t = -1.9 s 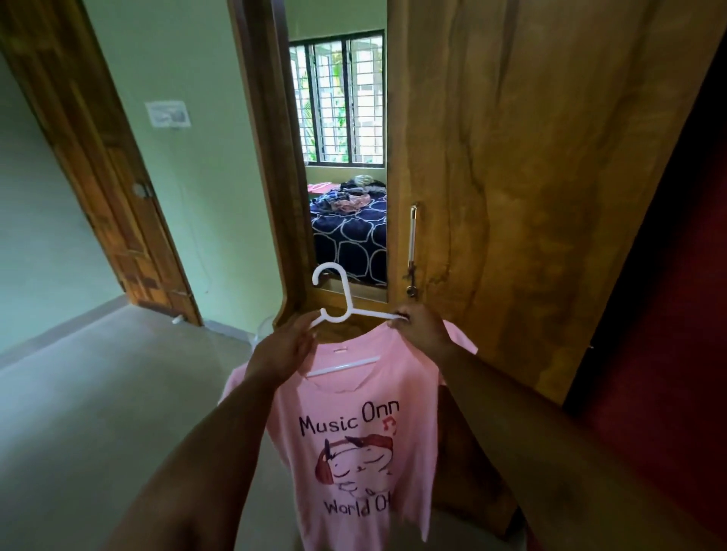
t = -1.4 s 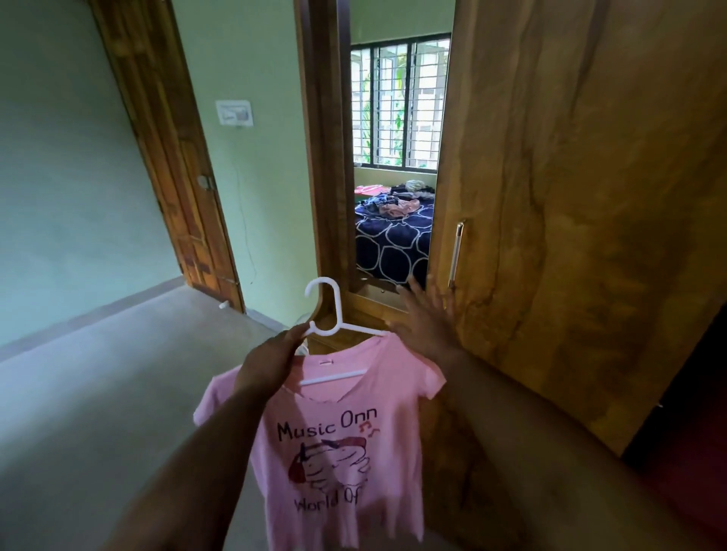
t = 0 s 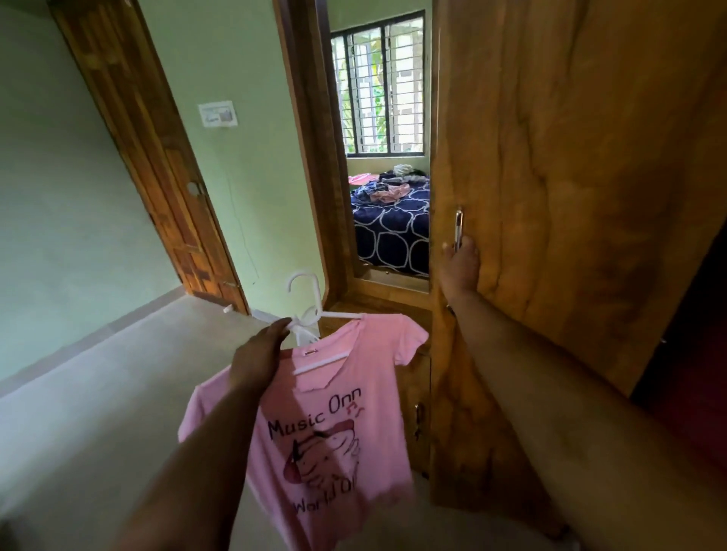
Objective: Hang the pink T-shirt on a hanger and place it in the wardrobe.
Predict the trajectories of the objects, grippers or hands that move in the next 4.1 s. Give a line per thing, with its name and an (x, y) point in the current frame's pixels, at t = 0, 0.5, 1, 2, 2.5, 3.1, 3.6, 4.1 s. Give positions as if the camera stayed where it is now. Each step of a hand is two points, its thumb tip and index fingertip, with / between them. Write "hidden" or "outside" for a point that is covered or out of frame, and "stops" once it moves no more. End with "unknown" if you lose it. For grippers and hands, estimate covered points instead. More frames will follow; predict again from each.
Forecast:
pink T-shirt: (318, 434) (326, 458) (409, 459) (456, 474) (500, 449) (576, 312) (593, 145) (630, 46)
white plastic hanger: (318, 318) (368, 354) (439, 346) (543, 367) (558, 284) (629, 77) outside outside
wooden wardrobe door: (562, 239) (568, 285) (670, 292) outside stops
left hand: (284, 334)/(289, 316) (335, 355)/(342, 344) (389, 354)/(402, 329) (475, 338)/(492, 307) (490, 275)/(488, 237) (491, 122)/(487, 72) outside outside
right hand: (446, 241)/(456, 238) (508, 298)/(520, 285) (583, 390)/(659, 356) (615, 436)/(639, 385) (648, 324)/(645, 314) outside outside outside

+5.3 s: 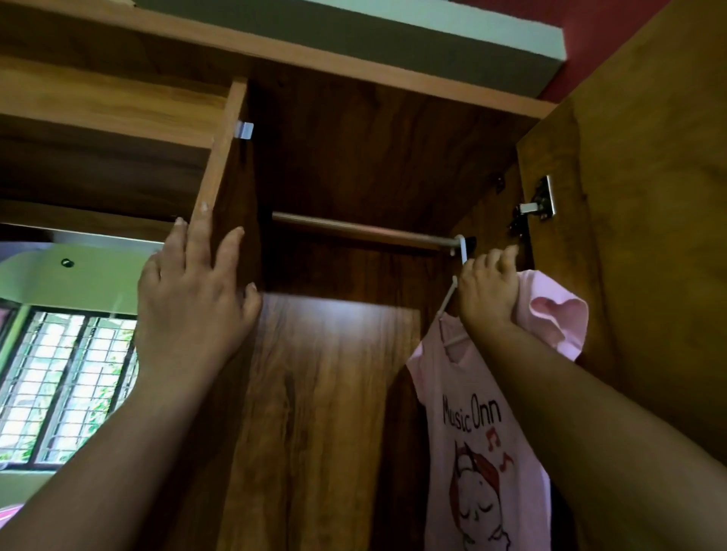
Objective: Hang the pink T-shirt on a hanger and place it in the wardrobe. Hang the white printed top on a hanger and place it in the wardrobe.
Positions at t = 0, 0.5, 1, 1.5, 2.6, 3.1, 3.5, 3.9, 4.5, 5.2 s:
pink T-shirt: (483, 443) (485, 476) (485, 476) (485, 476) hidden hidden hidden hidden hidden hidden
left hand: (246, 280)/(224, 228) (323, 442)/(314, 387) outside outside unknown
right hand: (467, 283)/(478, 258) (409, 430)/(424, 388) outside outside unknown

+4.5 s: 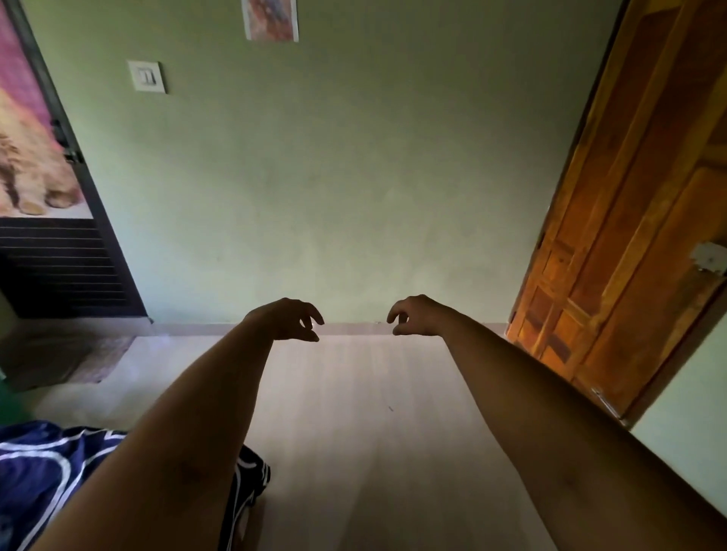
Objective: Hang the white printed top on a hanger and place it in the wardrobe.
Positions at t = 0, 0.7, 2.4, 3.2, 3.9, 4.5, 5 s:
left hand: (317, 338)/(321, 324) (299, 254)/(300, 249) (21, 265)/(7, 268) outside outside outside outside
right hand: (396, 331)/(390, 322) (343, 243)/(340, 242) (37, 237)/(30, 242) outside outside outside outside

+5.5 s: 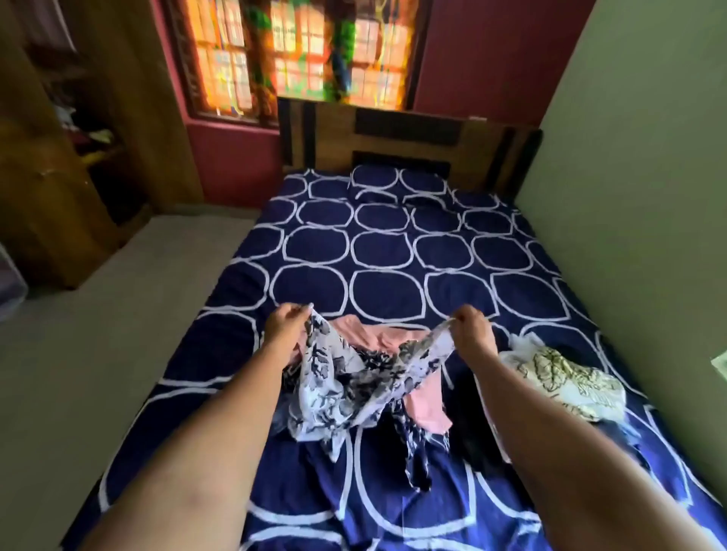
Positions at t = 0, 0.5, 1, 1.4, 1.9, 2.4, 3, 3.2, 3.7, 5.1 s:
white floral printed top: (346, 386) (391, 342) (416, 351) (461, 362) (476, 340) (495, 360) (522, 391) (486, 414) (498, 422) outside
left hand: (312, 300)/(307, 307) (395, 133)/(387, 144) (473, 117)/(459, 129) (511, 164)/(503, 157) (448, 259)/(437, 262) (458, 335)/(442, 356) (451, 332)/(447, 331) (455, 325)/(440, 310) (443, 290)/(442, 257) outside
right hand: (462, 318)/(458, 316) (481, 244)/(470, 242) (432, 239)/(440, 225) (473, 202)/(479, 186) (512, 179)/(508, 171) (587, 164)/(577, 148) (639, 202)/(641, 201) (668, 246)/(667, 241) outside/(718, 262) (551, 547)/(529, 520)

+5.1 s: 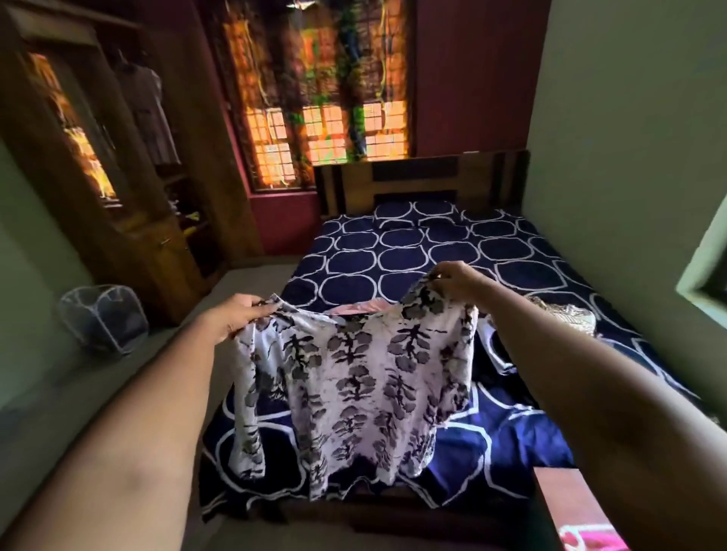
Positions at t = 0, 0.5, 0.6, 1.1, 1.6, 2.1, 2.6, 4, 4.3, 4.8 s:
white floral printed top: (358, 386) (380, 416) (384, 414) (403, 427) (396, 448) (405, 433) (410, 367) stops
left hand: (279, 307)/(273, 315) (312, 350)/(309, 351) (326, 345)/(318, 349) (328, 361)/(324, 370) (324, 331)/(316, 333) (344, 301)/(343, 300) (384, 321)/(390, 310) (615, 474)/(629, 481) (615, 490)/(629, 501) (585, 501)/(594, 505)
right hand: (431, 285)/(424, 282) (462, 330)/(446, 333) (461, 324)/(452, 327) (470, 351)/(475, 354) (464, 337)/(473, 335) (434, 305)/(440, 296) (440, 327)/(445, 306) outside outside outside

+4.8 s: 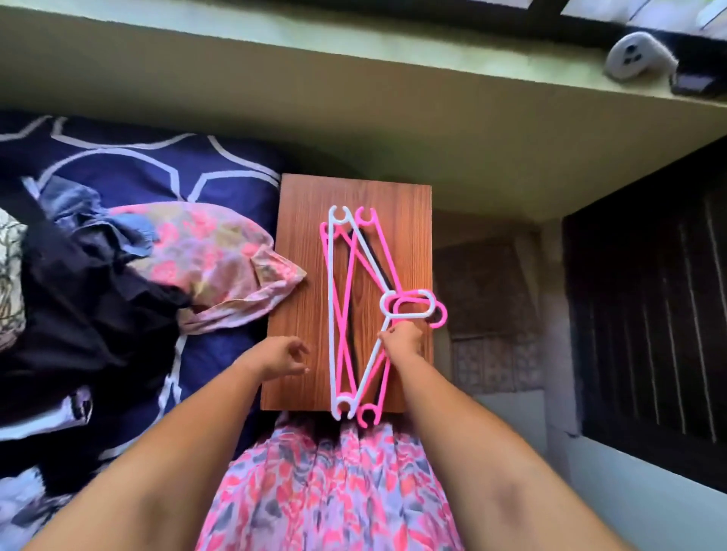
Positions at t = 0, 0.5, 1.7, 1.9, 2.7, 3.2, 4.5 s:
white floral printed top: (23, 506) (23, 506) (23, 506) (23, 506) (187, 505) (210, 497) outside
white plastic hanger: (363, 309) (353, 319) (137, 452) outside outside outside outside
left hand: (305, 371)/(306, 356) (282, 367)/(289, 352) outside outside outside outside outside
right hand: (381, 332)/(388, 335) (374, 324)/(385, 329) (165, 391)/(156, 379) (55, 504)/(50, 491) outside outside outside

